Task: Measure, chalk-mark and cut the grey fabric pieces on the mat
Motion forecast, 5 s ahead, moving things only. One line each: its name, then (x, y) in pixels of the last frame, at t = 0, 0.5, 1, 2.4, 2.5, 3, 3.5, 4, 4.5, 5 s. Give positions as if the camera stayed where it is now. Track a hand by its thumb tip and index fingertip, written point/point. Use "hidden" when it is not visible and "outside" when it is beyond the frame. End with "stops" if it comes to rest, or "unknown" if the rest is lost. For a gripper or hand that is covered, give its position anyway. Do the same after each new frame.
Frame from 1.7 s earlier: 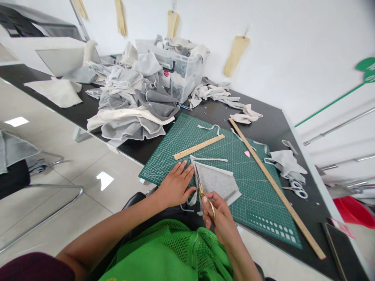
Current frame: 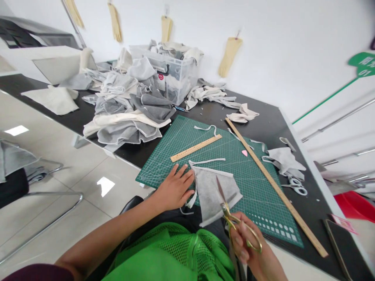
gold-handled scissors: (229, 214) (231, 228) (234, 244) (216, 203) (216, 202) (216, 201) (216, 200) (215, 200) (216, 202) (216, 204)
grey fabric piece: (216, 194) (229, 206) (240, 210) (238, 206) stops
long thin grey fabric strip: (192, 200) (198, 202) (206, 206) stops
left hand: (195, 192)/(196, 177) (202, 197)/(207, 184) (207, 194)/(213, 187) (205, 192)/(213, 184) (204, 192)/(213, 184) (204, 191)/(213, 184) (205, 191)/(213, 184) (205, 191)/(213, 183) (204, 191)/(212, 184) (205, 189)/(209, 183)

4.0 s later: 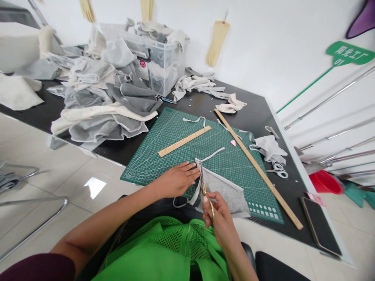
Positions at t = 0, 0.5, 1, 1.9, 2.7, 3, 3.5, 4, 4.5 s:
gold-handled scissors: (204, 191) (205, 193) (205, 195) (209, 197) (207, 195) (208, 200) (207, 195) (206, 183) (205, 182)
left hand: (194, 183)/(202, 175) (194, 184)/(201, 175) (195, 181)/(198, 175) (214, 177)/(213, 178) (211, 166)/(205, 169) (204, 165)/(207, 167) (198, 165)/(206, 163) stops
right hand: (204, 197)/(204, 199) (203, 199)/(204, 200) (205, 201)/(206, 202) (211, 201)/(208, 202) (210, 200)/(206, 203) (210, 204)/(207, 207) (209, 198)/(207, 203) (207, 188)/(207, 191) (206, 186)/(206, 190)

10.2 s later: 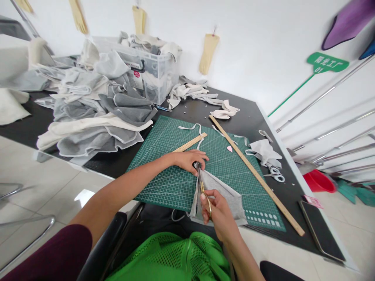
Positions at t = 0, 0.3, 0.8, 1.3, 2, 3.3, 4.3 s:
gold-handled scissors: (203, 190) (204, 188) (203, 189) (219, 208) (206, 163) (218, 142) (218, 143)
grey fabric piece: (220, 197) (220, 197) (220, 197) (215, 198) (204, 183) (200, 160) (199, 156)
long thin grey fabric strip: (193, 208) (193, 208) (193, 208) (193, 208) (190, 190) (183, 172) (183, 173)
left hand: (196, 176)/(203, 171) (196, 176)/(203, 171) (196, 176)/(203, 171) (197, 176)/(202, 172) (192, 147)/(196, 148) (195, 142)/(190, 138) (207, 138)/(203, 144)
right hand: (202, 194)/(204, 196) (204, 192)/(205, 197) (202, 193)/(203, 195) (221, 220)/(221, 220) (203, 167)/(208, 167) (220, 150)/(218, 148) (204, 149)/(204, 155)

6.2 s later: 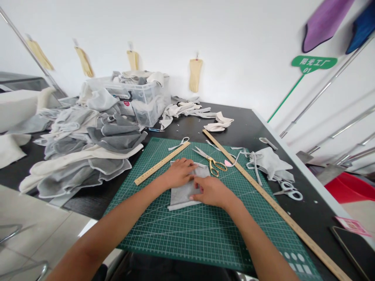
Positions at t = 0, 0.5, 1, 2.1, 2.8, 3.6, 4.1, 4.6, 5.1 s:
grey fabric piece: (186, 188) (190, 179) (187, 182) (185, 168) (204, 165) (213, 167) (213, 167) (218, 171) (215, 172)
left hand: (194, 177)/(200, 168) (195, 189)/(195, 163) (193, 171)/(190, 167) (166, 141)/(165, 149) (182, 148)/(180, 155) (192, 166)/(192, 161) (188, 154)/(187, 155) (191, 161)/(192, 157) (189, 154)/(184, 153)
right hand: (193, 199)/(197, 189) (205, 177)/(207, 169) (198, 187)/(200, 181) (212, 182)/(210, 184) (228, 159)/(230, 158) (239, 155)/(242, 157) (248, 153)/(244, 159) (259, 154)/(255, 158) (252, 152)/(248, 159)

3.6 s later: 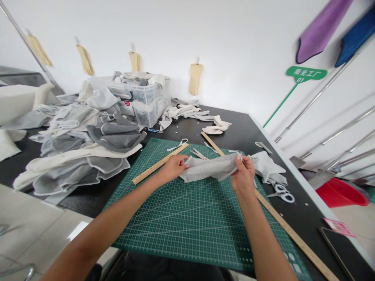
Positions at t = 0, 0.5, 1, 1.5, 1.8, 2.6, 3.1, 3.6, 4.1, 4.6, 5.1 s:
grey fabric piece: (211, 168) (211, 168) (216, 171) (213, 173) (210, 175) (225, 178) (225, 168) (209, 172) (196, 177) stops
left hand: (190, 167)/(191, 161) (187, 155)/(185, 156) (190, 162)/(191, 157) (188, 155)/(183, 154) (188, 153)/(188, 154) (212, 192)/(204, 184) (190, 155)/(189, 156) (191, 155)/(190, 156) (200, 166)/(199, 166) (201, 169)/(201, 168) (199, 166)/(198, 164)
right hand: (236, 157)/(238, 159) (244, 155)/(240, 161) (254, 156)/(251, 160) (248, 154)/(244, 161) (243, 155)/(239, 161) (246, 155)/(237, 156) (261, 155)/(254, 157) (236, 158)/(232, 162) (201, 172)/(199, 171) stops

